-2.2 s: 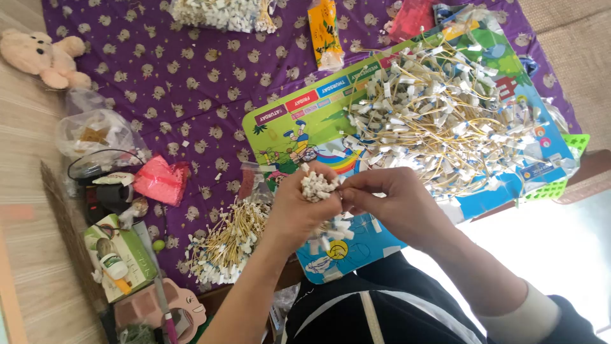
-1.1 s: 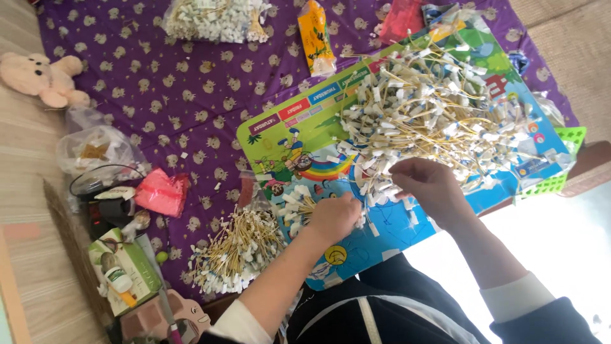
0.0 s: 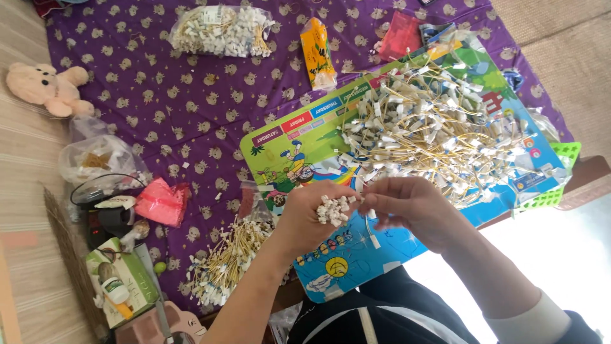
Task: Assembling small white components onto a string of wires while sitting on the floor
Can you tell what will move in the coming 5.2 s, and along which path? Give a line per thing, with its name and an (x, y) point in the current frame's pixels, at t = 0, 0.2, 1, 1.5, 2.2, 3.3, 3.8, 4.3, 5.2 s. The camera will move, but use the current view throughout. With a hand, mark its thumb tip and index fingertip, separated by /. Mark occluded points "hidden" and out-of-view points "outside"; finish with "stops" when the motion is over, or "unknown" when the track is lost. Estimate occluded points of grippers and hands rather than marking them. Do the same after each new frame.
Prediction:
bundle of yellow wires with white connectors: (327, 210) (328, 212) (321, 212) (308, 253) (320, 232) (321, 238) (331, 222) (334, 228) (330, 230)
single yellow wire with white tag: (368, 227) (368, 227) (368, 227) (368, 227) (368, 227) (353, 216) (354, 232) (364, 244) (364, 236)
left hand: (353, 199)/(359, 191) (352, 204)/(356, 192) (347, 210)/(352, 185) (344, 254)/(342, 251) (344, 228)/(325, 214) (345, 227)/(334, 220) (351, 218)/(348, 205) (355, 214)/(361, 206) (354, 217)/(360, 207)
right hand: (367, 202)/(362, 200) (363, 208)/(358, 207) (356, 200)/(349, 198) (380, 233)/(377, 225) (382, 202)/(368, 196) (360, 209)/(368, 207) (355, 212)/(350, 210) (363, 217)/(353, 205) (359, 213)/(353, 219)

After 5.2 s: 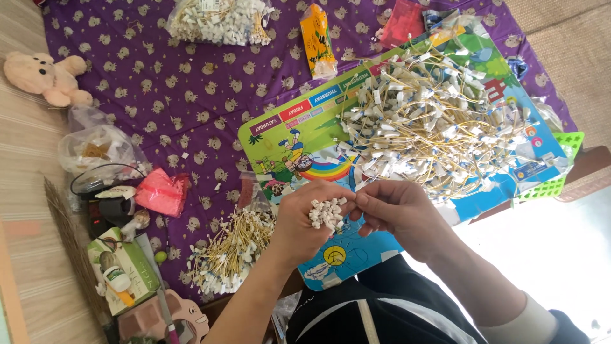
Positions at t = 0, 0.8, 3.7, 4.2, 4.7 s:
bundle of yellow wires with white connectors: (325, 215) (241, 236) hidden hidden hidden
left hand: (349, 202)/(355, 192) (262, 220)/(246, 217) (212, 185)/(212, 183) (207, 153)/(205, 152) (205, 139)/(209, 142)
right hand: (354, 199)/(349, 205) (350, 224)/(362, 217) unknown

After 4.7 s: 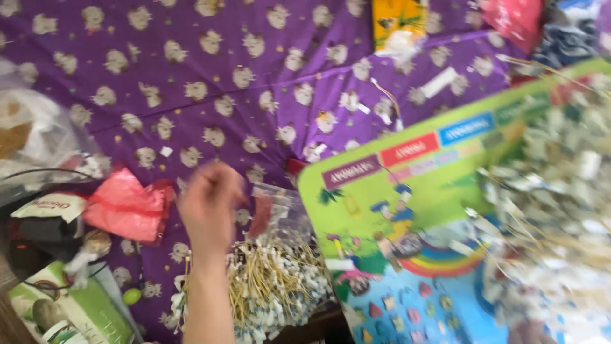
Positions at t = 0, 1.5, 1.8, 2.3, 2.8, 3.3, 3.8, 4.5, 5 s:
clear zip bag of small red parts: (277, 212) (214, 201) (250, 271) (417, 336) (402, 341) outside outside outside (396, 338)
left hand: (234, 179)/(243, 185) (196, 201)/(195, 204) (206, 282)/(214, 276) outside outside outside outside outside outside

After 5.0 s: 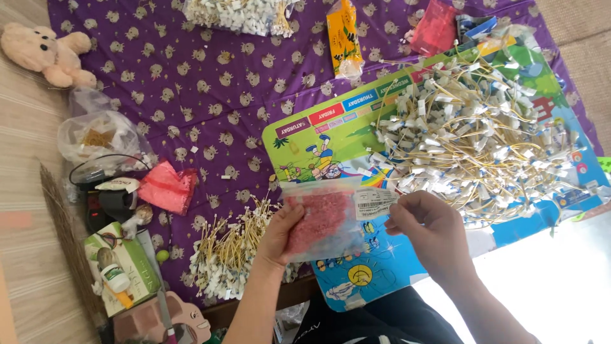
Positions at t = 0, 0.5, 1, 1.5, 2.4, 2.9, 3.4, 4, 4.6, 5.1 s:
clear zip bag of small red parts: (323, 220) (318, 223) (332, 227) (325, 231) (321, 227) (321, 227) (317, 227) (322, 232) (363, 290) (347, 262)
white printed paper label: (373, 203) (431, 238) (441, 244) (436, 248) (433, 247) (433, 251) (433, 256) (434, 263) (427, 283) (413, 278)
left hand: (303, 211)/(305, 212) (302, 213)/(302, 216) (311, 220)/(306, 215) (306, 222)/(304, 213) (303, 222)/(304, 214) (303, 224)/(303, 216) (300, 224)/(302, 215) (299, 229)/(302, 221) (352, 250)/(372, 247) (329, 271)/(339, 254)
right hand: (393, 209)/(392, 216) (457, 241)/(449, 241) (468, 250)/(466, 254) (463, 252)/(464, 261) (461, 251)/(460, 256) (460, 251)/(456, 255) (461, 253)/(461, 254) (451, 254)/(459, 259) (399, 248)/(387, 249) (390, 235)/(386, 239)

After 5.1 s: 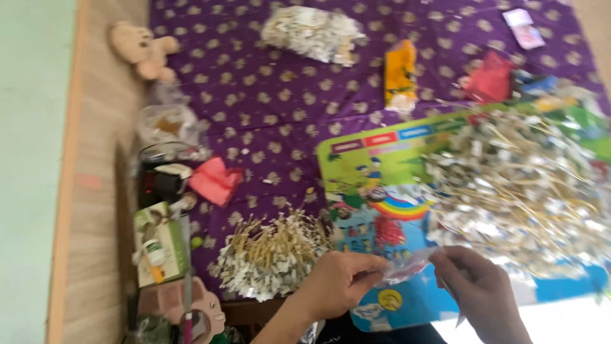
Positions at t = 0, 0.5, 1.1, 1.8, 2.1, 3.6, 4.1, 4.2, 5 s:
clear zip bag of small red parts: (406, 267) (187, 253) (161, 271) hidden hidden (223, 273) stops
white printed paper label: (454, 304) (417, 290) hidden hidden hidden hidden hidden hidden hidden
left hand: (380, 275)/(390, 263) (202, 265)/(199, 256) (218, 270)/(210, 254) unknown
right hand: (437, 258)/(431, 262) (400, 261)/(389, 256) (379, 257)/(380, 250) (383, 276)/(381, 265) (417, 262)/(415, 251) (592, 182)/(586, 182) outside outside (577, 252)/(553, 242)

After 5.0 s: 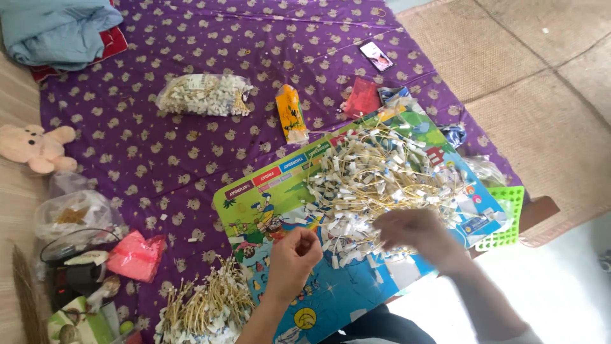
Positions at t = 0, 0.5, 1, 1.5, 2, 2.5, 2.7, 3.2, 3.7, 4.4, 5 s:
left hand: (320, 244)/(320, 248) (329, 256)/(336, 249) (330, 262)/(333, 252) (330, 261)/(335, 251) (328, 265)/(335, 252) (257, 239)/(257, 251) (260, 236)/(261, 238) (277, 226)/(273, 226) (278, 221)/(276, 223) (306, 186)/(304, 185) (332, 229)/(335, 231)
right hand: (383, 232)/(373, 229) (343, 252)/(342, 237) (340, 254)/(334, 261) (339, 254)/(336, 263) (332, 261)/(330, 271) (432, 214)/(429, 209) (440, 192)/(435, 189) (389, 217)/(386, 203) (357, 230)/(355, 231) (348, 238)/(343, 238) (335, 236)/(332, 235)

